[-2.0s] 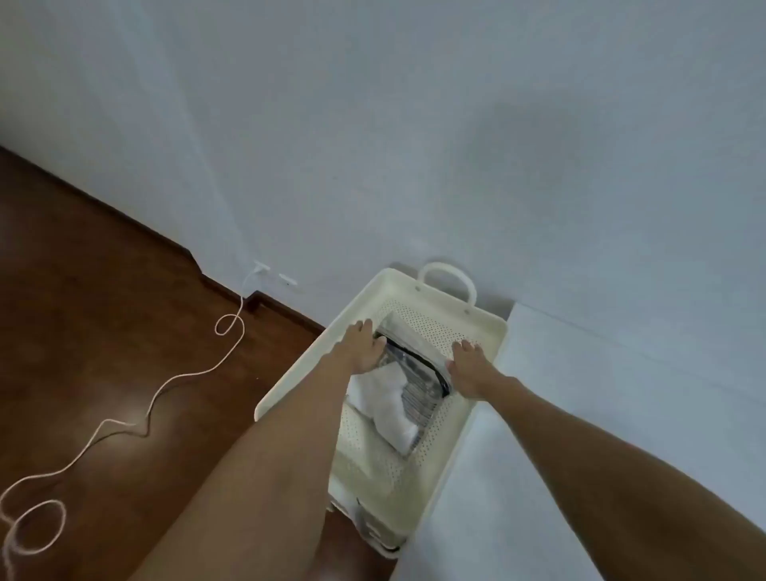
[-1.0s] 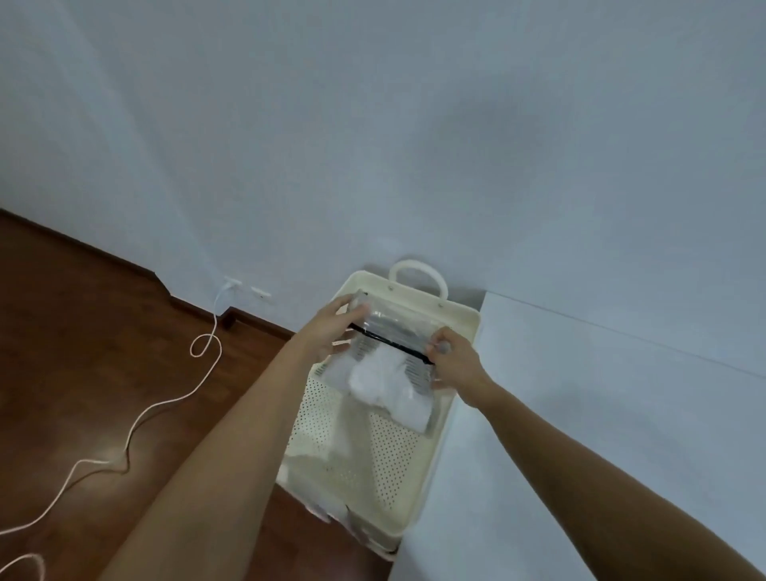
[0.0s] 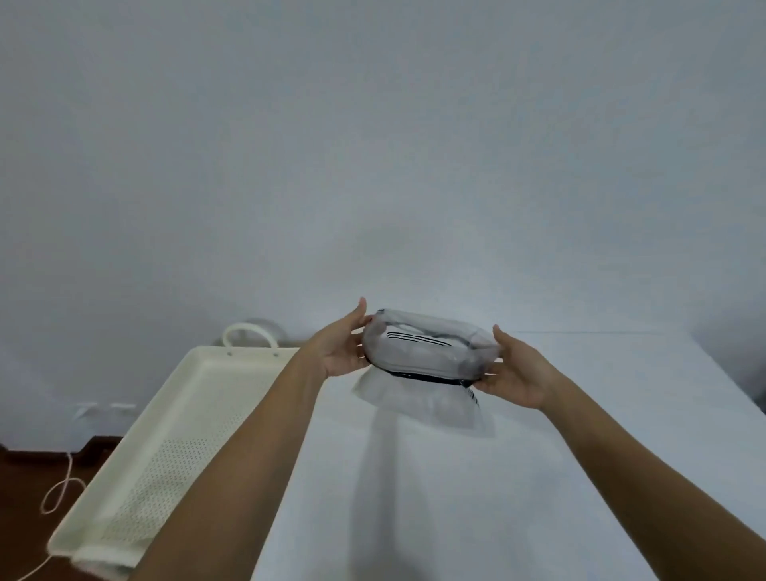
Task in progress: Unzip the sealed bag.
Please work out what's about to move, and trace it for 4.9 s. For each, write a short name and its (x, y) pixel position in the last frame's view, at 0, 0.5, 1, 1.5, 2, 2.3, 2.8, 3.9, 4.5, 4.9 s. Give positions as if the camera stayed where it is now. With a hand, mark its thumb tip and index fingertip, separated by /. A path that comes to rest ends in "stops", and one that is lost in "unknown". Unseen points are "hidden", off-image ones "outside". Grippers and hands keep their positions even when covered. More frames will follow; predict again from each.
clear zip bag with black seal and stripes, holding white pads: (426, 363) (433, 378) (413, 353) (392, 338) (395, 336) (397, 334) (387, 351) (434, 335) (444, 333) (445, 325)
left hand: (370, 301)/(379, 324) (396, 350)/(398, 357) (388, 318)/(381, 326) (412, 303)/(408, 311) (405, 294)/(403, 301) (401, 296)/(397, 303) (425, 292)/(425, 296) (418, 282)/(421, 285) (415, 280)/(410, 296) (432, 276)/(433, 283)
right hand: (489, 329)/(472, 345) (477, 363)/(475, 373) (445, 337)/(467, 340) (450, 312)/(445, 338) (442, 317)/(454, 321) (444, 308)/(456, 314) (439, 294)/(438, 317) (446, 289)/(451, 302) (482, 308)/(489, 313) (463, 291)/(472, 306)

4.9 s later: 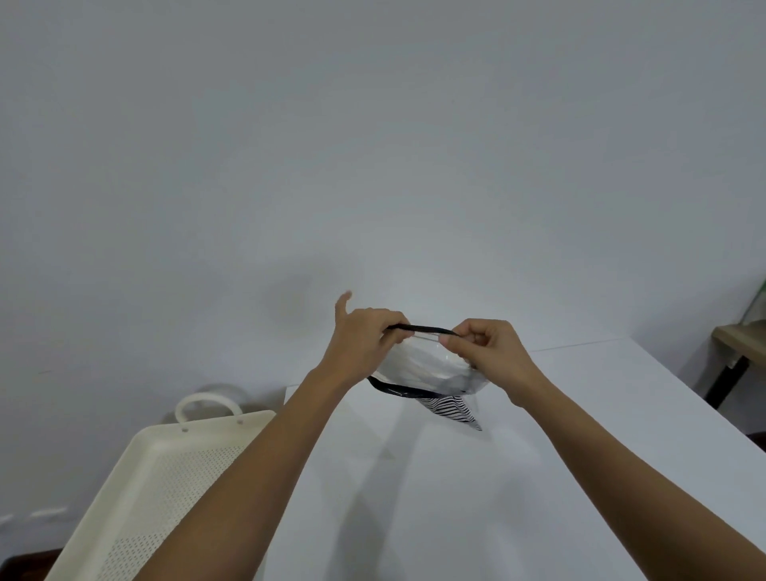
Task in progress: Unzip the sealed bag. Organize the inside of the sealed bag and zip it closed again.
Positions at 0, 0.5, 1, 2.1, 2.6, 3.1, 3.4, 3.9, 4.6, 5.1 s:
clear zip bag with black seal and stripes, holding white pads: (431, 377) (427, 380) (430, 396) (443, 394) (420, 388) (443, 393) (459, 401) (489, 417) (468, 427) (453, 401)
left hand: (406, 324)/(408, 331) (399, 329)/(399, 337) (424, 354)/(433, 339) (439, 334)/(438, 331) (425, 318)/(429, 318) (419, 323)/(418, 325) (428, 328)/(427, 335) (429, 355)/(427, 312) (418, 394)/(412, 394) (410, 387)/(408, 382)
right hand: (440, 337)/(451, 351) (463, 356)/(468, 363) (435, 359)/(441, 356) (446, 327)/(450, 340) (462, 324)/(447, 347) (471, 329)/(478, 334) (469, 322)/(463, 312) (476, 311)/(470, 317) (496, 307)/(486, 301) (494, 291)/(490, 300)

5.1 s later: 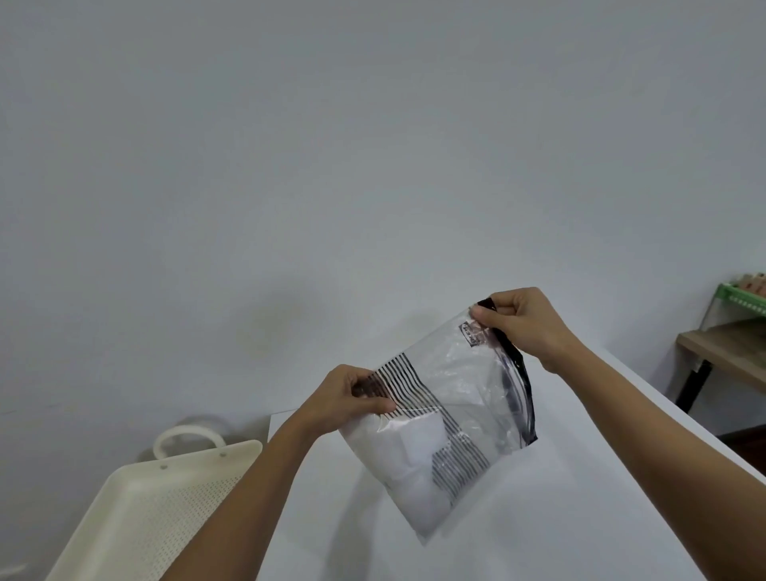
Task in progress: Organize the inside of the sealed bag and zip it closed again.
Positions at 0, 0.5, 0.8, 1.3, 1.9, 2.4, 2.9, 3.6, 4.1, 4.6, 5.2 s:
clear zip bag with black seal and stripes, holding white pads: (438, 417) (433, 396) (410, 355) (413, 383) (398, 407) (419, 378) (413, 368) (418, 361) (417, 369) (422, 373) (415, 382)
left hand: (396, 406)/(394, 401) (411, 361)/(416, 360) (357, 328)/(366, 328) (312, 296)/(307, 291) (394, 309)/(387, 318) (388, 356)/(387, 341) (354, 312)/(350, 315) (359, 303)/(358, 307) (367, 312)/(363, 318) (385, 323)/(379, 329) (398, 335)/(387, 340)
right hand: (471, 309)/(468, 317) (422, 306)/(418, 309) (465, 302)/(485, 274) (449, 363)/(454, 358) (433, 400)/(440, 396) (447, 336)/(444, 339) (479, 318)/(479, 316) (481, 298)/(489, 307) (470, 316)/(476, 323) (458, 318)/(461, 319) (452, 326)/(461, 335)

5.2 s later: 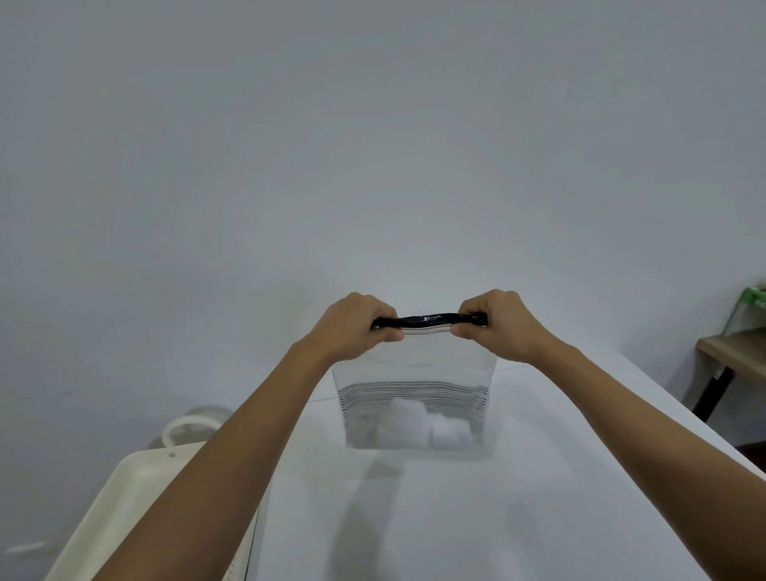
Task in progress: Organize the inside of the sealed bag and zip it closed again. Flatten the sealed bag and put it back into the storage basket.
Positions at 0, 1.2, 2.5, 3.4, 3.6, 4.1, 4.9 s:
clear zip bag with black seal and stripes, holding white pads: (416, 381) (407, 521) outside outside outside outside outside
left hand: (400, 333)/(389, 338) (364, 531)/(364, 537) outside/(373, 554) (392, 545)/(371, 511) (392, 549)/(374, 516) (392, 550)/(373, 516) outside
right hand: (455, 326)/(465, 335) (426, 435)/(438, 439) (420, 574)/(430, 534) (415, 535)/(418, 499) (416, 540)/(417, 505) (414, 542)/(416, 507) (473, 569)/(477, 572)

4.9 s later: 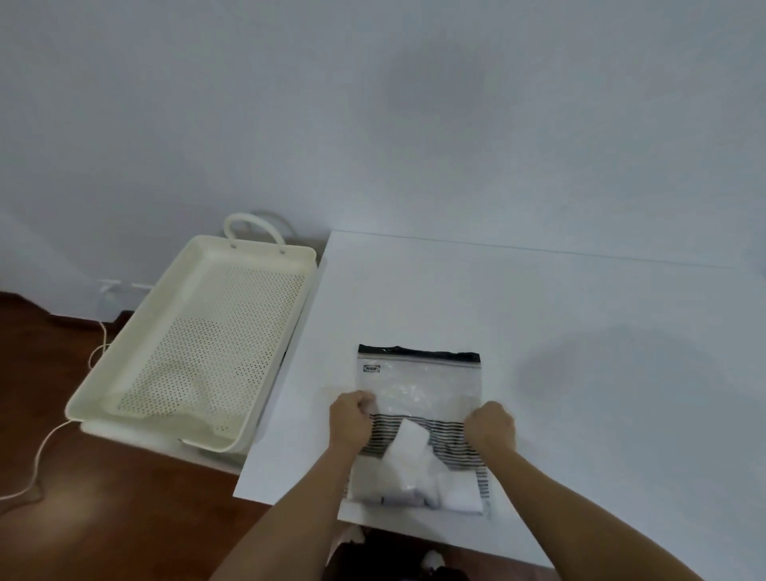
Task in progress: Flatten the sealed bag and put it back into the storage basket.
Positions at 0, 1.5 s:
clear zip bag with black seal and stripes, holding white pads: (419, 428) (213, 347)
left hand: (358, 411)/(370, 399) (160, 349)/(183, 320)
right hand: (480, 419)/(483, 422) (266, 340)/(255, 339)

